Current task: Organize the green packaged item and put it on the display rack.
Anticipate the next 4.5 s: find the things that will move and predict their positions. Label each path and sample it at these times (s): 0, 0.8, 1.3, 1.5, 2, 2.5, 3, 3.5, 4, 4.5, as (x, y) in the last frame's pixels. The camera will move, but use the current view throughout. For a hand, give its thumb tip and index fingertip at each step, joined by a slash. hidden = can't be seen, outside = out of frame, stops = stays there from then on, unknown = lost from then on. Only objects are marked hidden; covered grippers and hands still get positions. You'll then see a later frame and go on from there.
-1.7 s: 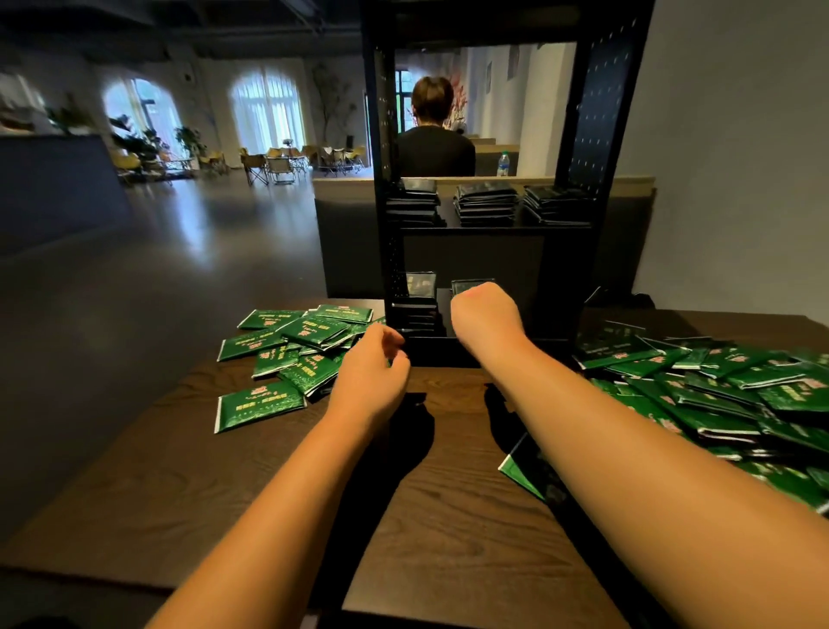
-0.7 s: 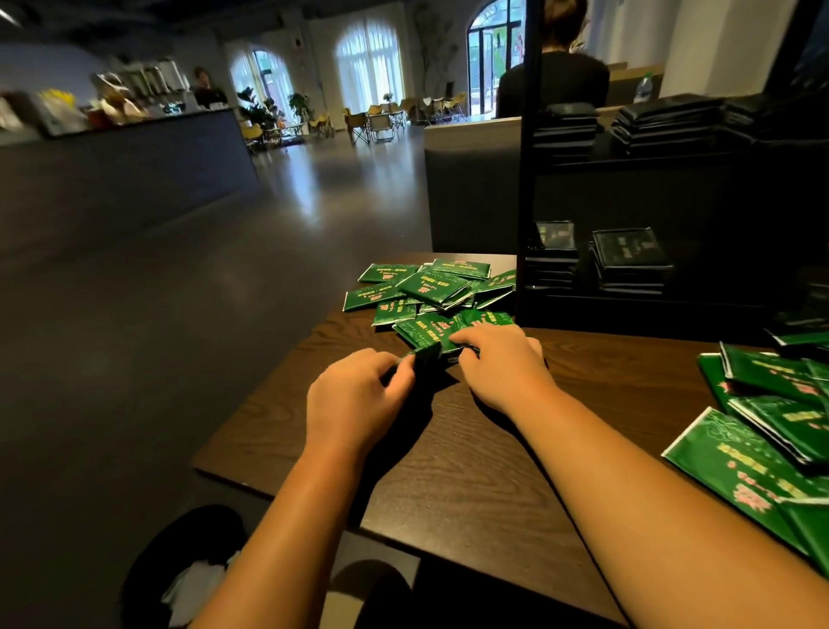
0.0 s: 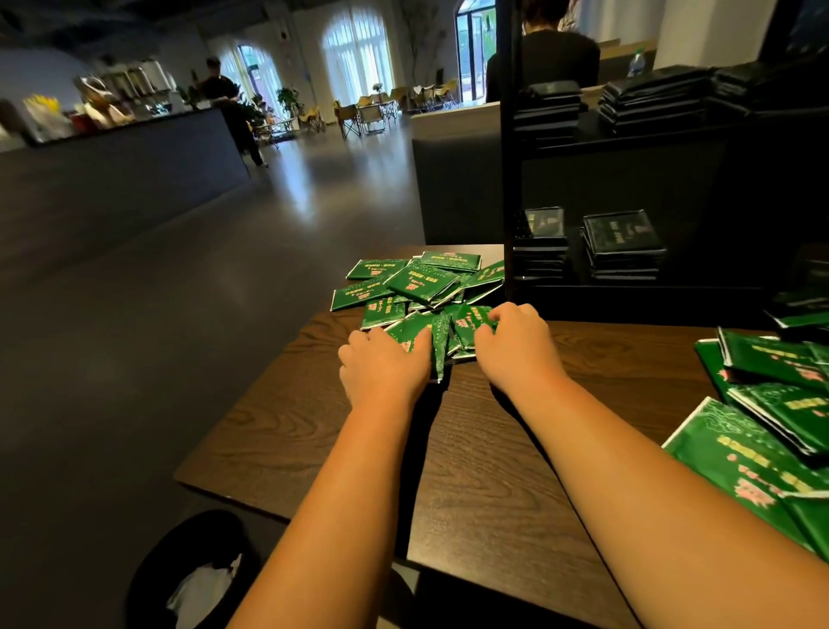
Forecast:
stack of green packets: (443, 335) (434, 333) (433, 311) (442, 303) (459, 314) (491, 293) (492, 297) (473, 313) (457, 319) (462, 309)
left hand: (423, 330)/(378, 333) (436, 329)/(401, 351) (426, 324)/(393, 292) (439, 320)/(420, 289) (436, 345)/(434, 287) (422, 319)/(419, 275) (420, 310)/(435, 278) (425, 277)/(442, 271) (417, 288)/(442, 293) (408, 333)/(402, 336)
right hand: (488, 325)/(490, 316) (471, 331)/(462, 328) (444, 312)/(471, 289) (447, 307)/(463, 294) (447, 328)/(453, 296) (484, 298)/(497, 285) (484, 300)/(497, 290) (470, 321)/(469, 287) (444, 329)/(462, 289) (454, 317)/(477, 286)

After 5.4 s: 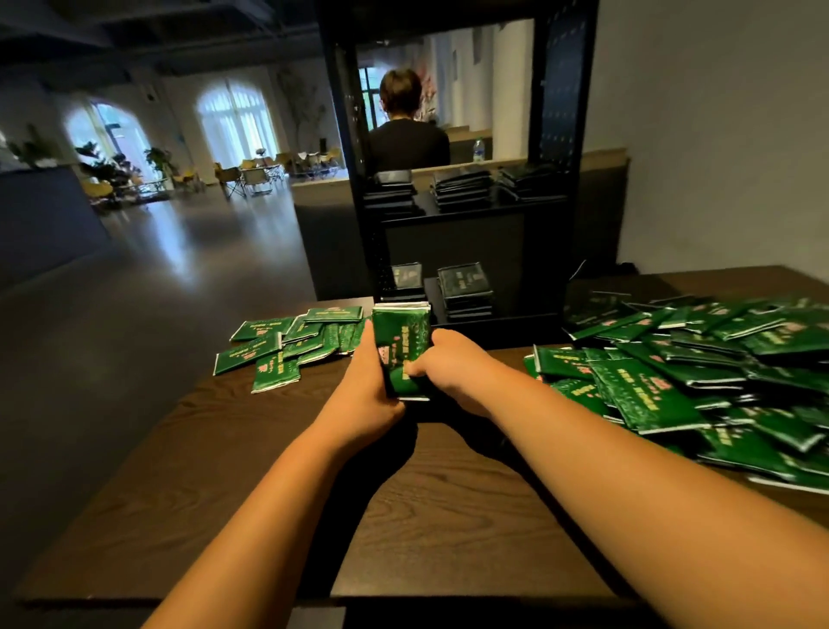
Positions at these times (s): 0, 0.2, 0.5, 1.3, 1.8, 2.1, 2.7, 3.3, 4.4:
stack of green packets: (403, 348) (477, 310) (531, 308) (529, 290) (528, 280) stops
stack of green packets: (301, 344) (301, 344) (301, 344) (301, 344) (301, 344) (301, 344) (301, 344) (311, 342) (335, 366)
left hand: (413, 398)/(409, 328) (478, 355)/(473, 310) (523, 341)/(502, 310) (520, 313)/(506, 293) (522, 328)/(507, 296) (527, 336)/(511, 293) (474, 300)/(483, 288) (270, 360)/(267, 346) (290, 386)/(258, 385)
right hand: (403, 372)/(410, 359) (478, 329)/(488, 330) (538, 310)/(543, 317) (552, 308)/(549, 308) (558, 307)/(540, 310) (551, 307)/(536, 303) (520, 291)/(502, 291) (325, 350)/(311, 346) (319, 402)/(302, 374)

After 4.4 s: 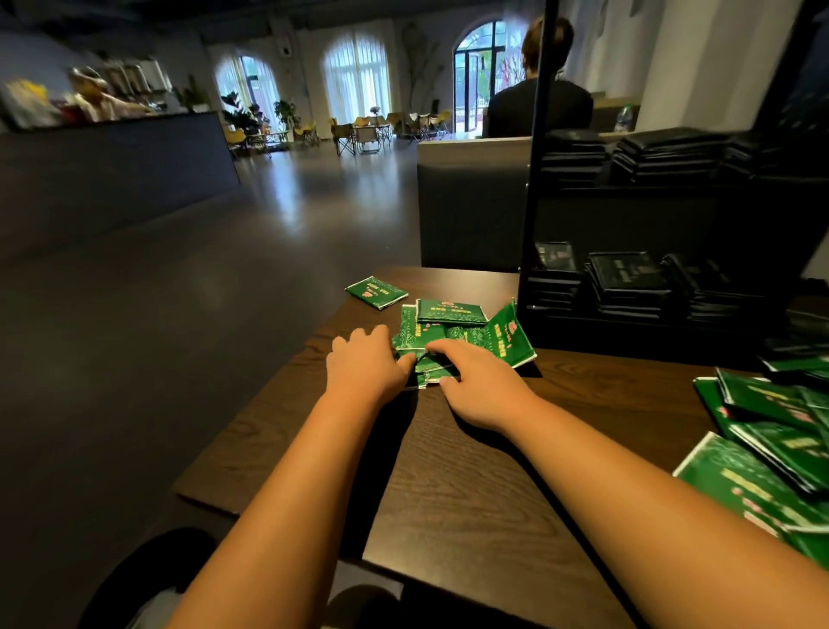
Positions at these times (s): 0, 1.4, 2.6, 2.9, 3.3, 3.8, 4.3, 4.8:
stack of green packets: (447, 340) (475, 347) (509, 330) (513, 330) (512, 327) (487, 328) (468, 334) (478, 342)
left hand: (413, 354)/(381, 346) (475, 390)/(473, 337) (449, 338)/(429, 321) (491, 369)/(476, 342) (476, 366)/(460, 334) (485, 375)/(459, 329) (467, 348)/(445, 316) (479, 340)/(462, 325)
right hand: (444, 378)/(428, 344) (499, 339)/(499, 336) (559, 319)/(556, 318) (554, 315)/(552, 317) (571, 315)/(569, 312) (521, 324)/(525, 306) (491, 357)/(513, 330) (473, 374)/(495, 335)

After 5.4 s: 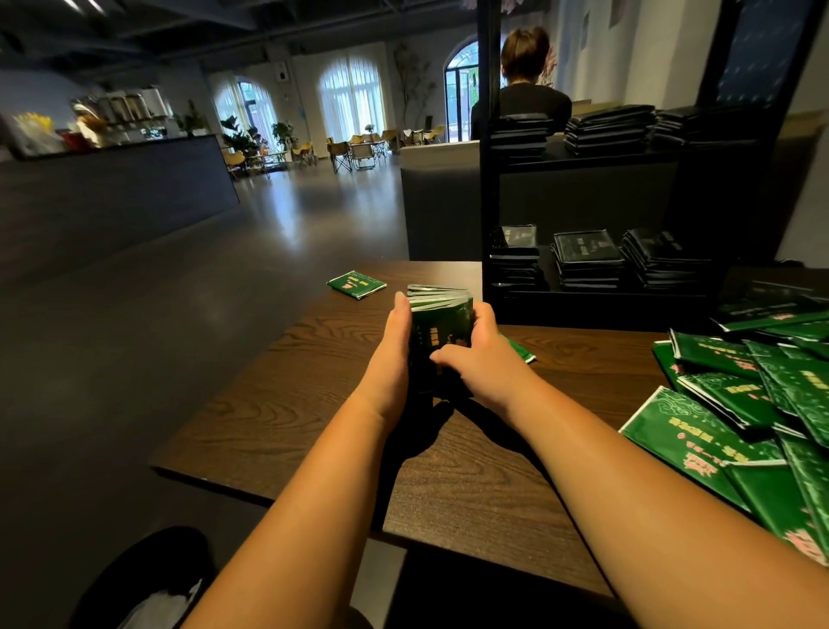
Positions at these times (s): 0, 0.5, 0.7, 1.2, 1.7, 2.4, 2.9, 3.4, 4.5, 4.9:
stack of green packets: (439, 335) (438, 335) (446, 331) (499, 297) (553, 239) (527, 213) (522, 226) stops
stack of green packets: (518, 351) (518, 351) (518, 351) (518, 351) (518, 351) (518, 351) (518, 351) (518, 351) (432, 295) (430, 307)
left hand: (404, 296)/(449, 315) (401, 294)/(425, 312) (414, 297)/(438, 304) (474, 356)/(476, 288) (531, 253)/(523, 267) (510, 284)/(517, 254) (506, 286)/(516, 258) (481, 282)/(495, 289) (402, 302)/(393, 279) (383, 309)/(373, 293)
right hand: (427, 357)/(451, 305) (431, 353)/(452, 309) (440, 337)/(463, 309) (503, 302)/(511, 303) (551, 215)/(567, 236) (548, 236)/(540, 247) (532, 249)/(537, 237) (569, 240)/(553, 229) (430, 289)/(433, 291) (430, 301)/(443, 275)

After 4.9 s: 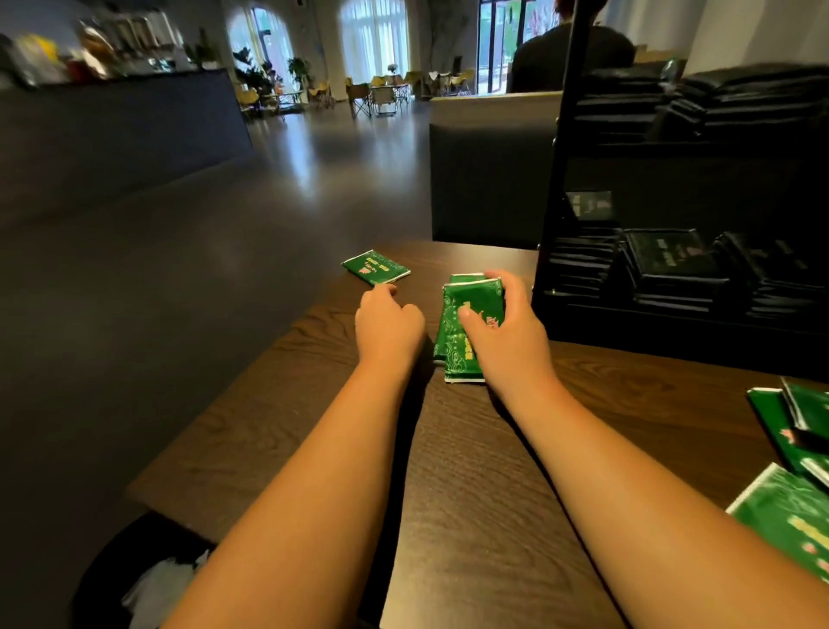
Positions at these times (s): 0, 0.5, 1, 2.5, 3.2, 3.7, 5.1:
stack of green packets: (469, 327) (469, 340) (462, 346) (675, 446) (699, 451) (674, 429) (699, 387)
green packet: (376, 268) (378, 275) (402, 313) hidden hidden hidden hidden
green packet: hidden hidden hidden outside outside (774, 442) hidden
left hand: (405, 309)/(394, 287) (401, 299)/(389, 267) (411, 331)/(403, 337) (680, 465)/(664, 404) (703, 480)/(698, 426) (704, 451)/(676, 390) (678, 463)/(663, 370)
right hand: (466, 311)/(484, 278) (463, 322)/(480, 305) (453, 326)/(466, 322) outside outside outside/(818, 363) (693, 385)/(682, 389)

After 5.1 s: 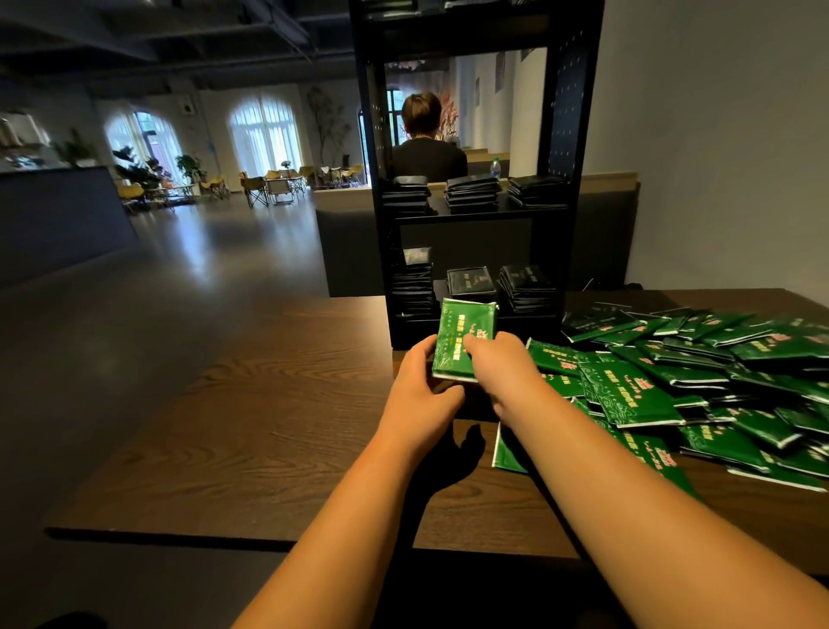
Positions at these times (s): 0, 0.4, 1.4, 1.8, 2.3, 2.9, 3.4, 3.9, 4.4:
stack of green packets: (464, 340) (486, 273) (468, 264) stops
left hand: (463, 387)/(448, 336) (478, 311)/(462, 280) (468, 301)/(461, 289) (471, 305)/(463, 304) (469, 304)/(453, 294) (460, 319)/(453, 296) (457, 320)/(459, 292) (469, 309)/(453, 276) (541, 338)/(520, 343)
right hand: (469, 343)/(467, 349) (490, 269)/(492, 279) (491, 270)/(497, 281) (494, 260)/(501, 268) (488, 259)/(497, 273) (469, 300)/(492, 284) (472, 299)/(497, 286) (493, 286)/(509, 270) (576, 345)/(560, 336)

